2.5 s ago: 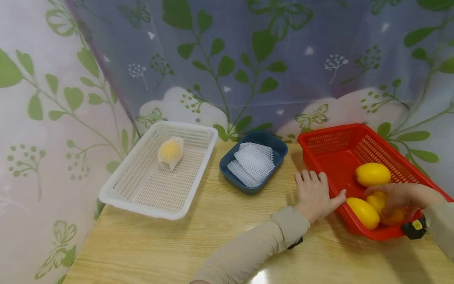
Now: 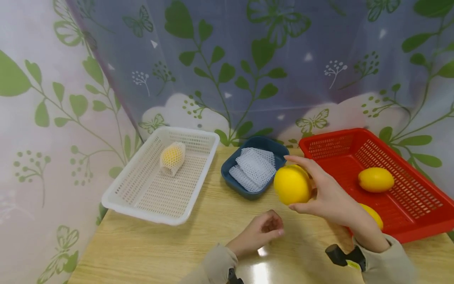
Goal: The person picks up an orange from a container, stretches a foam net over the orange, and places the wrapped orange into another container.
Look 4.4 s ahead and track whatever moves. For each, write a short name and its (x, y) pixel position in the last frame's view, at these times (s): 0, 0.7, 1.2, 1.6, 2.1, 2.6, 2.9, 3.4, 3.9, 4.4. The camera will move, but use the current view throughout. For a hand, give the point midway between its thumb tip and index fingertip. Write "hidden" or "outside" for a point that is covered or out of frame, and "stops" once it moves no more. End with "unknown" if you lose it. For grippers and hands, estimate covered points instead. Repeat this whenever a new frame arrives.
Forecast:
yellow-orange citrus fruit: (292, 185) (269, 206) (263, 217) (262, 219) (263, 225) stops
left hand: (280, 225) (267, 217) (264, 212) (265, 213) (265, 220) stops
right hand: (285, 180) (266, 200) (259, 213) (262, 214) (268, 205) (262, 191) (260, 175) stops

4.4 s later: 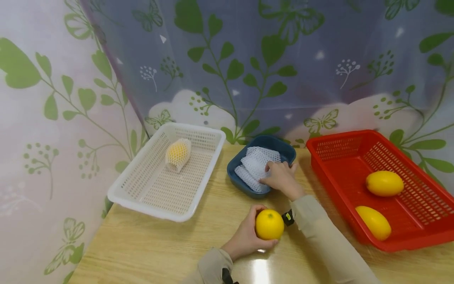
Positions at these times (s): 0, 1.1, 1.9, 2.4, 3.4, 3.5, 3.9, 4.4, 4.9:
yellow-orange citrus fruit: (270, 225) (269, 224) (268, 229) (267, 231) (269, 234) stops
white foam net sleeve: (258, 165) (265, 155) (267, 173) (273, 185) (258, 208) (261, 210) (274, 225) (280, 232) (267, 216)
left hand: (270, 220) (272, 219) (273, 222) (270, 216) (257, 193) unknown
right hand: (262, 175) (273, 163) (279, 183) (283, 196) (269, 216) (269, 215) (273, 207) (273, 202) (279, 197)

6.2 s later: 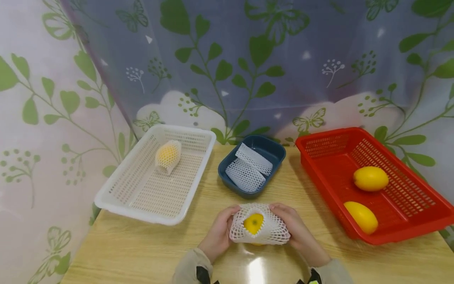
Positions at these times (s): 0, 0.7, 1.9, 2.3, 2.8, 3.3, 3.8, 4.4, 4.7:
yellow-orange citrus fruit: (256, 226) (257, 228) (259, 226) (255, 224) (252, 221) (250, 221) (246, 219) (245, 216) (245, 215)
white foam net sleeve: (261, 225) (259, 229) (261, 228) (257, 226) (254, 223) (252, 223) (250, 226) stops
left hand: (240, 203) (243, 211) (262, 223) (258, 220) (255, 217) (251, 217) (249, 214) (244, 211) (244, 211)
right hand: (266, 205) (265, 209) (267, 207) (261, 206) (261, 208) (259, 208) (259, 208) (259, 213) (260, 214)

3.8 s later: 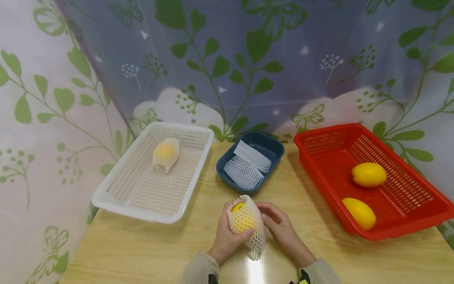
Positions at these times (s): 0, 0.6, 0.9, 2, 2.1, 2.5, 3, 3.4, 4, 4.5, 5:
yellow-orange citrus fruit: (243, 219) (243, 216) (242, 216) (251, 214) (252, 214) (254, 214) (257, 211) (256, 212) (251, 215) (247, 219) (226, 226)
white foam net sleeve: (248, 224) (246, 224) (245, 224) (252, 220) (253, 220) (255, 219) (257, 214) (256, 214) (251, 217) (247, 220) (226, 228)
left hand: (247, 211) (242, 208) (242, 209) (238, 205) (238, 205) (239, 205) (240, 205) (240, 204) (245, 206) (245, 207) (225, 210)
right hand: (257, 206) (258, 211) (258, 211) (267, 207) (266, 208) (266, 207) (268, 204) (268, 203) (261, 210) (263, 205) (240, 191)

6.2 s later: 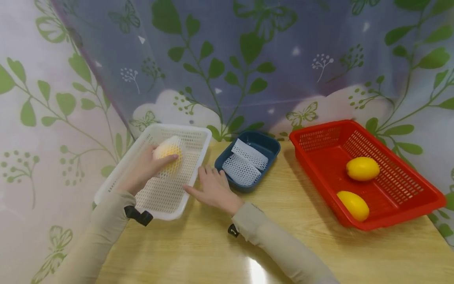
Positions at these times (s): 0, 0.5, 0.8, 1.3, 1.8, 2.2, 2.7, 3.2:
yellow-orange citrus fruit: (168, 157) (180, 155) (186, 155) (188, 157) (188, 158) (187, 158) stops
white foam net sleeve: (169, 155) (181, 152) (188, 153) (189, 155) (190, 156) (188, 156) (186, 159) (186, 159)
left hand: (178, 153) (182, 149) (188, 150) (191, 152) (189, 151) (190, 152) (209, 162) (216, 165)
right hand: (194, 180) (195, 181) (195, 181) (195, 182) (194, 183) (197, 182) (218, 176) (259, 173)

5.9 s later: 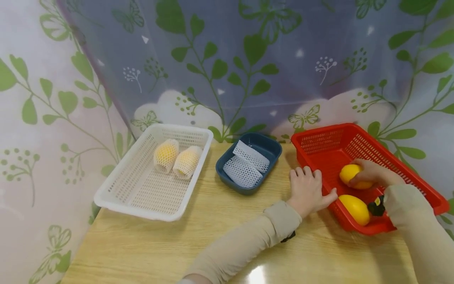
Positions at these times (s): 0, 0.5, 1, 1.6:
yellow-orange citrus fruit: (356, 176) (356, 175) (359, 165) (347, 159)
left hand: (319, 183) (316, 182) (309, 181) (289, 195)
right hand: (343, 173) (343, 171) (346, 162) (333, 156)

